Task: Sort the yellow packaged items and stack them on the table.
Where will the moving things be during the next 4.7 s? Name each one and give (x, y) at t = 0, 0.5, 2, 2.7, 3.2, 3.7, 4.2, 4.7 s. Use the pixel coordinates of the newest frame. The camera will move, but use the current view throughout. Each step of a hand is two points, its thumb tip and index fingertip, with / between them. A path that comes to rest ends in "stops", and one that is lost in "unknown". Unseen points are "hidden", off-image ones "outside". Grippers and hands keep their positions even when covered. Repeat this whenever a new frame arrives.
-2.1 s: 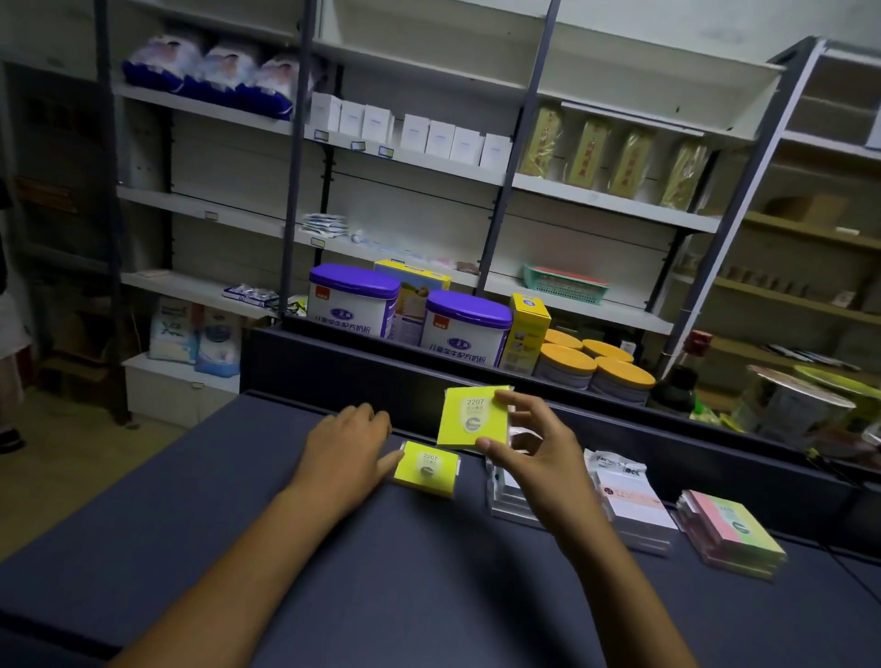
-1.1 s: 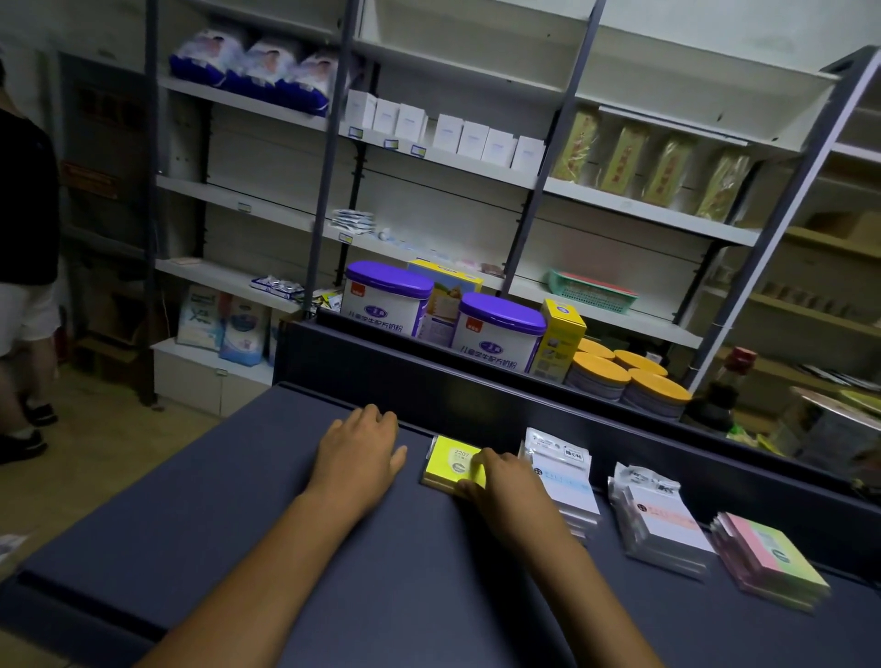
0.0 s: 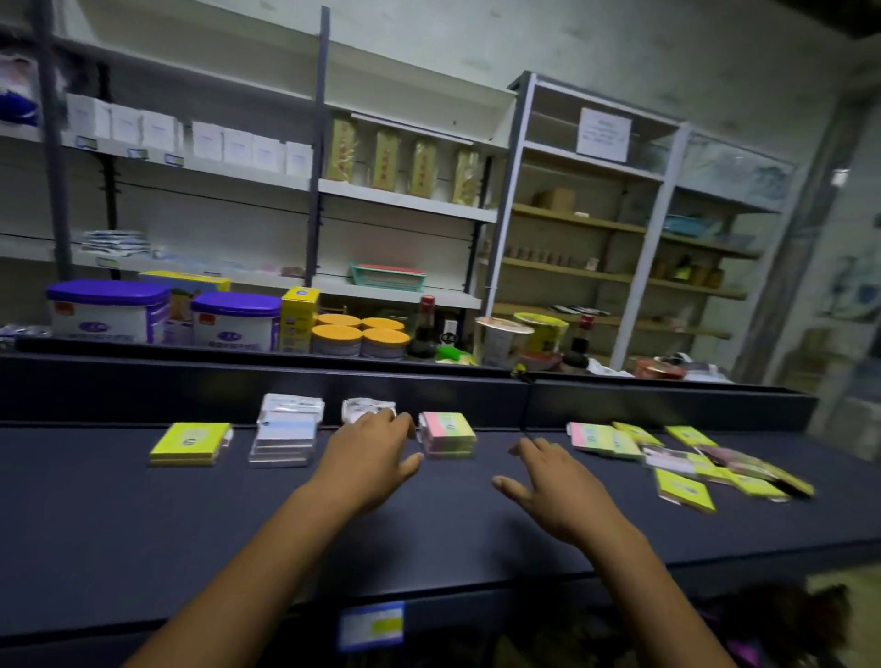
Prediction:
pink and green sticky note pack: (592, 437) (592, 437) (594, 434) (592, 401) (590, 383) (590, 382) (562, 393) (477, 392)
pink and green sticky note pack: (625, 443) (625, 443) (625, 443) (625, 443) (617, 441) (638, 412) (622, 402) (550, 391)
left hand: (425, 446)/(413, 425) (613, 498)/(594, 473) (610, 442)/(577, 420) (588, 408)/(581, 398) (586, 393)/(576, 380) (587, 392)/(575, 380) (555, 407)/(545, 392) (468, 408)/(447, 385)
right hand: (493, 470)/(510, 442) (681, 521)/(692, 495) (651, 432)/(650, 421) (634, 430)/(632, 419) (624, 456)/(618, 423) (638, 441)/(648, 402) (622, 428)/(633, 383) (553, 416)/(568, 366)

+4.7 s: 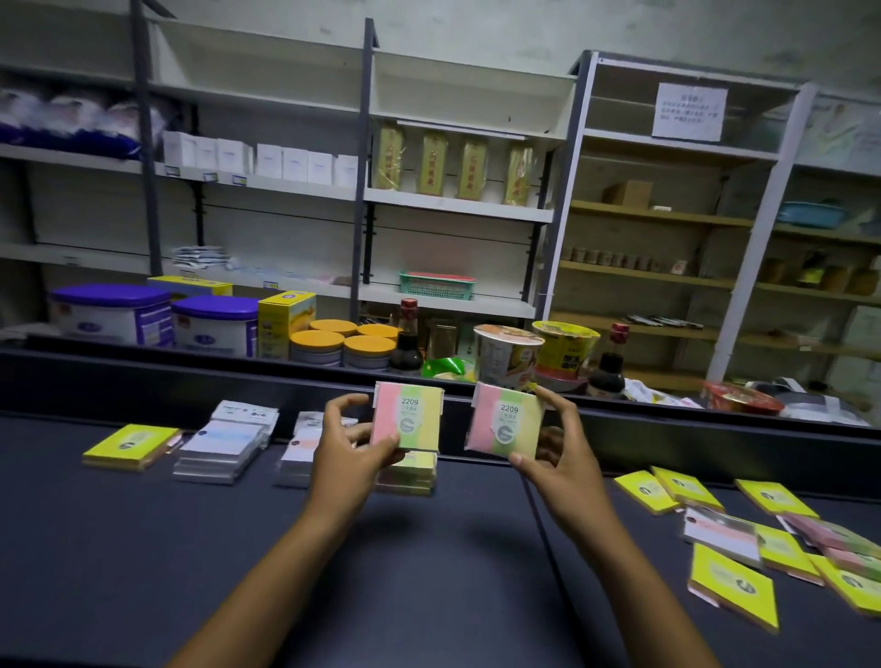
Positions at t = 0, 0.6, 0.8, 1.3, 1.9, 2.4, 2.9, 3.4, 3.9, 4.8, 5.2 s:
pink and green sticky note pack: (407, 416) (404, 431) (409, 433) (409, 441) (387, 443) hidden hidden hidden hidden hidden hidden
pink and green sticky note pack: (504, 421) (470, 396) (461, 387) (447, 402) (416, 432) (408, 437) stops
white and pink note pack: (721, 534) (721, 534) (721, 534) (721, 534) (721, 534) (721, 534) (721, 534) (721, 534) (721, 534) (734, 533) (740, 527)
left hand: (395, 435)/(371, 405) (399, 442)/(392, 420) (404, 439)/(397, 420) (403, 440)/(395, 428) (371, 424)/(360, 407) (370, 430)/(362, 410) (411, 441)/(409, 428) (571, 497)/(561, 474) (767, 564)/(740, 535) (723, 528)/(697, 497) (713, 517)/(713, 500)
right hand: (511, 456)/(532, 390) (473, 427)/(493, 369) (465, 416)/(484, 360) (453, 427)/(470, 372) (422, 441)/(423, 426) (419, 453)/(416, 436) (488, 483)/(497, 458) (657, 547)/(673, 516) (880, 631)/(879, 594) (785, 527)/(782, 504) (796, 515)/(796, 497)

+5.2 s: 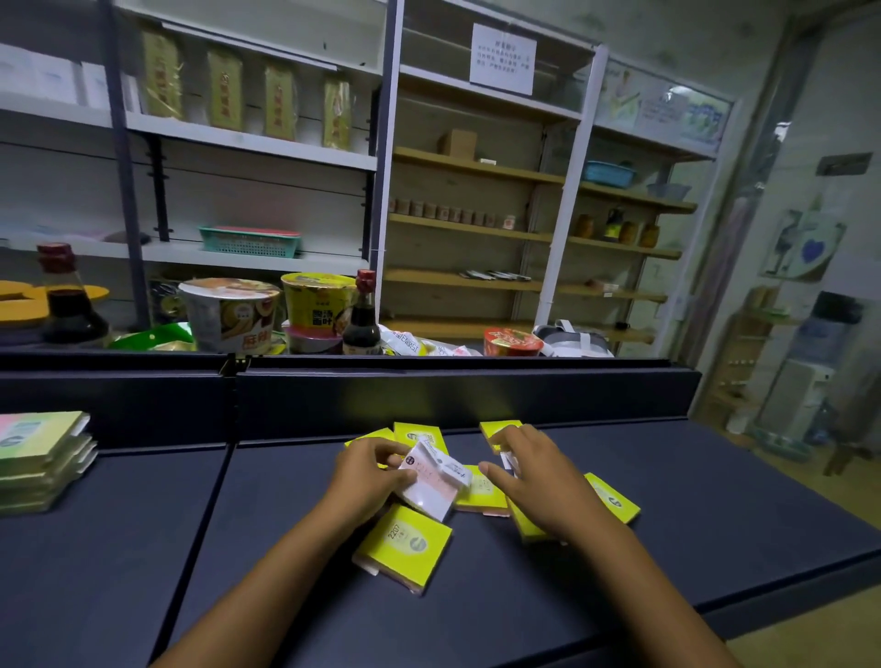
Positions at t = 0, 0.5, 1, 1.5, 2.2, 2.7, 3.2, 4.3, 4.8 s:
white and pink note pack: (432, 479) (405, 412) (401, 408) (395, 400) (345, 443) (27, 534) outside outside outside
yellow sticky note pack: (482, 489) (473, 485) (473, 475) (467, 451) (457, 504) (180, 608) outside outside outside
left hand: (412, 473)/(414, 454) (381, 418)/(379, 400) (374, 413)/(371, 397) (368, 411)/(366, 395) (302, 471)/(302, 443) outside outside outside outside
right hand: (482, 458)/(491, 438) (470, 498)/(479, 446) (467, 505)/(477, 442) (463, 483)/(465, 412) (489, 506)/(496, 470) (267, 572)/(264, 517) outside outside outside

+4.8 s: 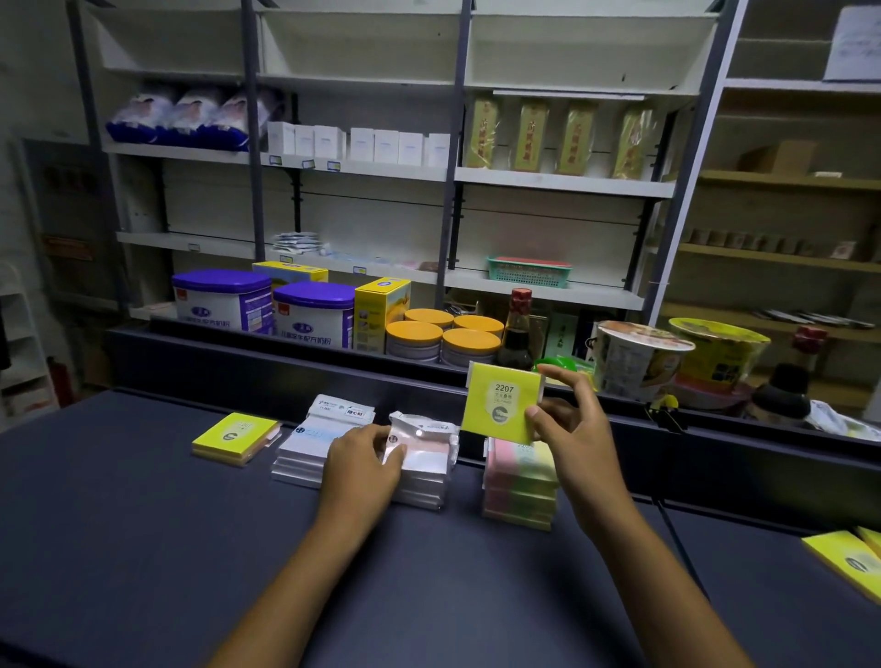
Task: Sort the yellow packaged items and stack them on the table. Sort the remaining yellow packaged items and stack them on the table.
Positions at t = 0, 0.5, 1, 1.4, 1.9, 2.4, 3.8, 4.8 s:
yellow sticky note pack: (502, 402) (484, 420) (360, 409) (229, 385) (189, 383) (182, 411) (179, 424) hidden
left hand: (401, 443)/(393, 430) (401, 440)/(398, 425) (288, 435)/(287, 417) (198, 410)/(200, 397) (186, 396)/(190, 387) (169, 389)/(175, 379) (290, 431)/(297, 417) outside
right hand: (530, 408)/(536, 370) (514, 420)/(522, 378) (412, 408)/(410, 377) (300, 391)/(288, 370) (258, 389)/(252, 373) (246, 410)/(240, 402) (376, 479)/(407, 455) outside

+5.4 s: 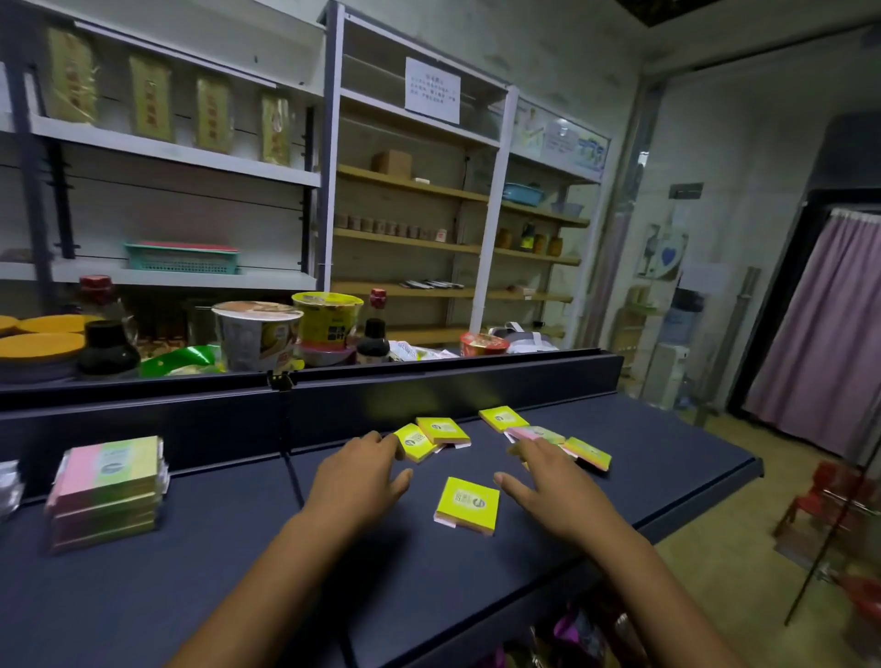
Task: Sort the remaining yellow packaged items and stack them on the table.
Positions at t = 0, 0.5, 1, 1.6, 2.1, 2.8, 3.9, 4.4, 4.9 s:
yellow sticky note pack: (414, 441) (414, 441) (413, 440) (396, 436) (388, 382) (384, 376) (276, 421) outside outside
yellow sticky note pack: (442, 430) (442, 430) (442, 430) (442, 430) (443, 434) (440, 430) (376, 411) (147, 493) outside
left hand: (413, 462)/(403, 446) (416, 433)/(401, 425) (421, 438)/(390, 418) (390, 433)/(378, 413) (383, 394)/(374, 382) (381, 388)/(368, 375) (262, 442)/(244, 427) outside outside
right hand: (495, 471)/(505, 445) (473, 423)/(473, 408) (450, 403)/(449, 393) (454, 405)/(453, 399) (455, 414)/(461, 410) (437, 441)/(460, 424) (399, 428)/(399, 381) (196, 504)/(189, 431) outside

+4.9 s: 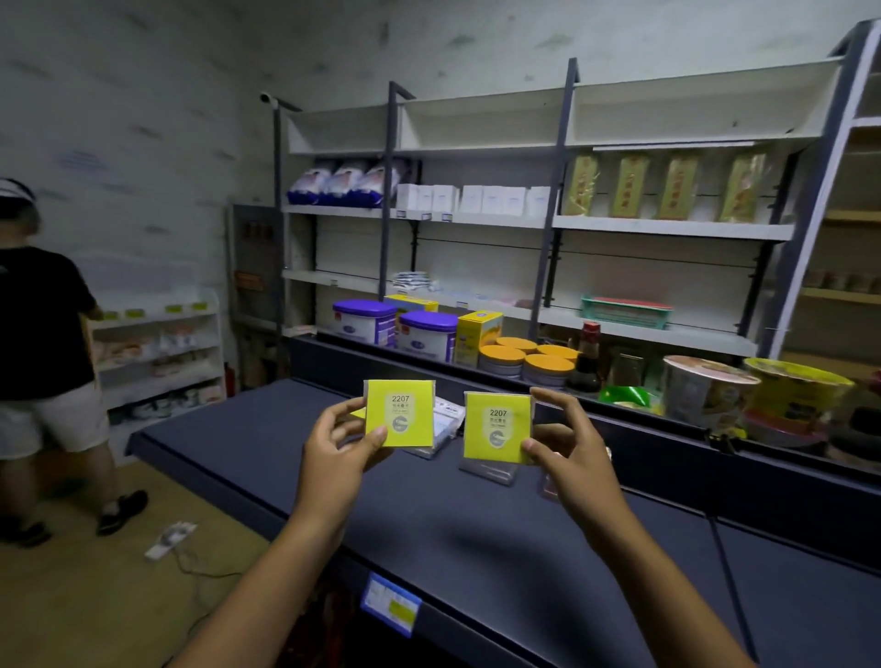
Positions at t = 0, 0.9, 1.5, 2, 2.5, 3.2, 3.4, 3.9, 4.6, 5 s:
yellow sticky note pack: (401, 413) (349, 374) (363, 388) (364, 394) (361, 397) hidden hidden hidden hidden hidden
yellow sticky note pack: (497, 427) (400, 369) (393, 353) (392, 358) (387, 366) (367, 393) stops
left hand: (381, 424)/(368, 401) (335, 382)/(329, 370) (355, 391)/(356, 382) (357, 392)/(359, 386) (354, 393)/(357, 391) (329, 387)/(338, 386) (331, 387)/(340, 386) (346, 386)/(351, 379) (474, 448)/(478, 436) (627, 566)/(626, 539)
right hand: (525, 440)/(530, 391) (426, 381)/(416, 357) (412, 363)/(408, 344) (409, 367)/(405, 349) (402, 374)/(400, 357) (376, 396)/(374, 393) (374, 396)/(373, 394) (384, 394)/(392, 383) (551, 486)/(583, 473) outside

